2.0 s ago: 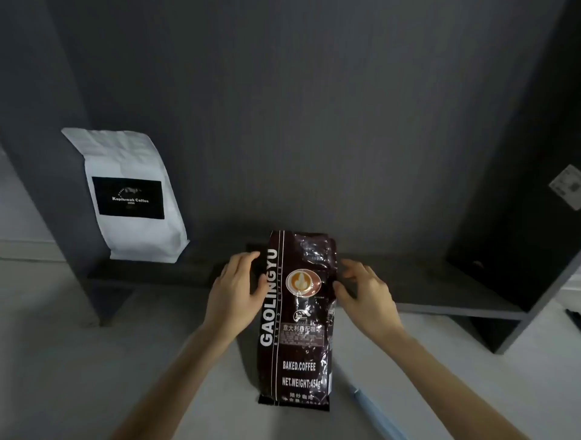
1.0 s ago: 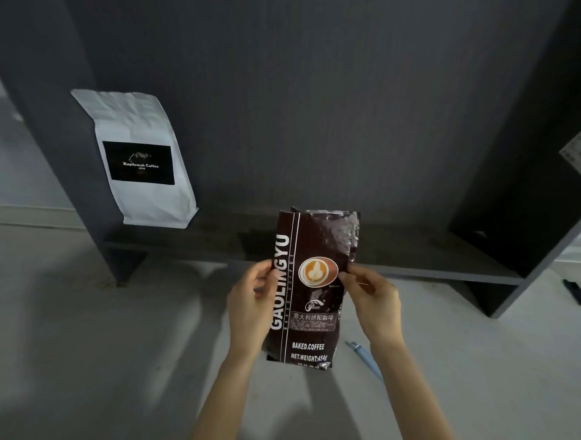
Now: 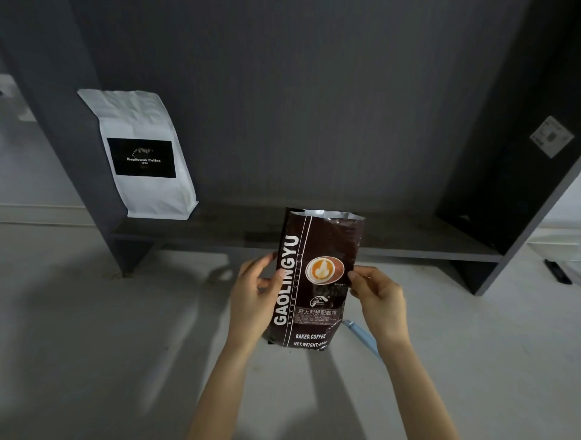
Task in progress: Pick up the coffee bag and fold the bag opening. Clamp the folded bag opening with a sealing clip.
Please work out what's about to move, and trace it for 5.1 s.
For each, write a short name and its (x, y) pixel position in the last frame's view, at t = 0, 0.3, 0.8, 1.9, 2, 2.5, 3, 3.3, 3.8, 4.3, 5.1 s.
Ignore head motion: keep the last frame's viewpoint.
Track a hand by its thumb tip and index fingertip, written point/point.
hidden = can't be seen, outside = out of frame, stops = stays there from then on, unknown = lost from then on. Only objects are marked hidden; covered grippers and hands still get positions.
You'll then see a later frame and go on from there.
dark brown coffee bag: (315, 281) (313, 287) (310, 301) (309, 304) (309, 302) (308, 304) (307, 306) (306, 306) (306, 307) (313, 303) (309, 308)
light blue sealing clip: (369, 341) (369, 341) (369, 341) (369, 341) (369, 341) (369, 341) (369, 341) (369, 341) (375, 342) (382, 269) (322, 302)
left hand: (281, 268)/(277, 250) (278, 271)/(279, 266) (274, 277)/(278, 274) (287, 285)/(284, 269) (291, 286)/(285, 268) (283, 286)/(283, 285) (281, 286)/(281, 277) (281, 287)/(281, 277) (282, 287)/(283, 279) (292, 285)/(284, 255) (285, 270)/(297, 272)
right hand: (351, 273)/(346, 272) (348, 274)/(353, 264) (348, 280)/(347, 261) (336, 290)/(342, 263) (336, 289)/(337, 274) (338, 285)/(339, 284) (347, 300)/(341, 289) (364, 323)/(365, 311) (372, 348)/(368, 335) (382, 277)/(374, 261) (326, 307)/(312, 284)

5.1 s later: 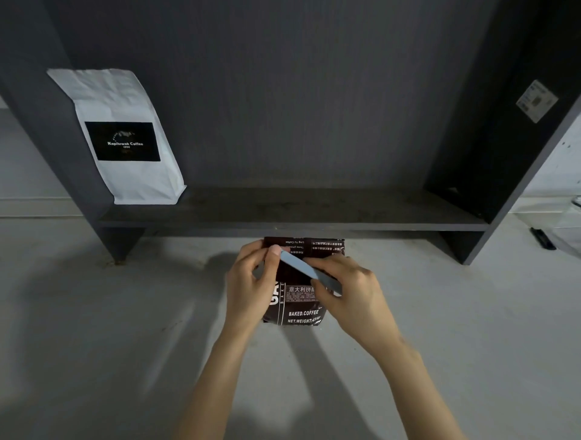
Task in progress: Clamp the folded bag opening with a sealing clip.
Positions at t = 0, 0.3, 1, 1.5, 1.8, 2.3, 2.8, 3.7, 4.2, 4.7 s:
light blue sealing clip: (307, 269) (303, 272) (311, 269) (330, 227) (303, 235) (277, 246) (274, 247) (276, 249) (281, 249) (281, 250)
left hand: (273, 246)/(287, 247) (266, 245)/(282, 249) (263, 242)/(280, 248) (271, 256)/(272, 236) (270, 259)/(263, 239) (269, 259)/(265, 245) (268, 258)/(268, 249) (259, 251)/(258, 243) stops
right hand: (315, 280)/(301, 258) (308, 280)/(296, 260) (352, 281)/(343, 281) (373, 247)/(366, 242) (345, 251)/(345, 233) (329, 250)/(329, 234) (324, 251)/(322, 238) (325, 252)/(324, 244) (327, 254)/(325, 245) (326, 252)/(327, 238)

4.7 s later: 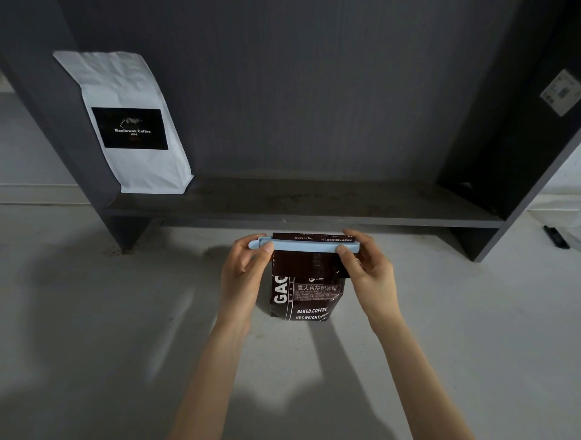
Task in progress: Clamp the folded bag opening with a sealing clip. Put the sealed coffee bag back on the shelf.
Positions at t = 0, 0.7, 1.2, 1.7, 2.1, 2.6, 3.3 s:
dark brown coffee bag: (308, 276) (303, 262) (296, 260) (258, 194) (229, 147) (218, 145) (217, 145)
light blue sealing clip: (305, 245) (295, 219) (287, 215) (244, 145) (217, 98) (211, 105) (208, 100)
left hand: (270, 243)/(269, 237) (285, 293)/(282, 268) (279, 290)/(277, 273) (243, 224)/(236, 206) (212, 177)/(206, 162) (201, 170)/(195, 154) (205, 166)/(185, 141)
right hand: (338, 246)/(339, 233) (328, 288)/(328, 265) (328, 284)/(323, 258) (292, 213)/(285, 189) (258, 175)/(254, 149) (240, 184)/(244, 147) (249, 175)/(256, 148)

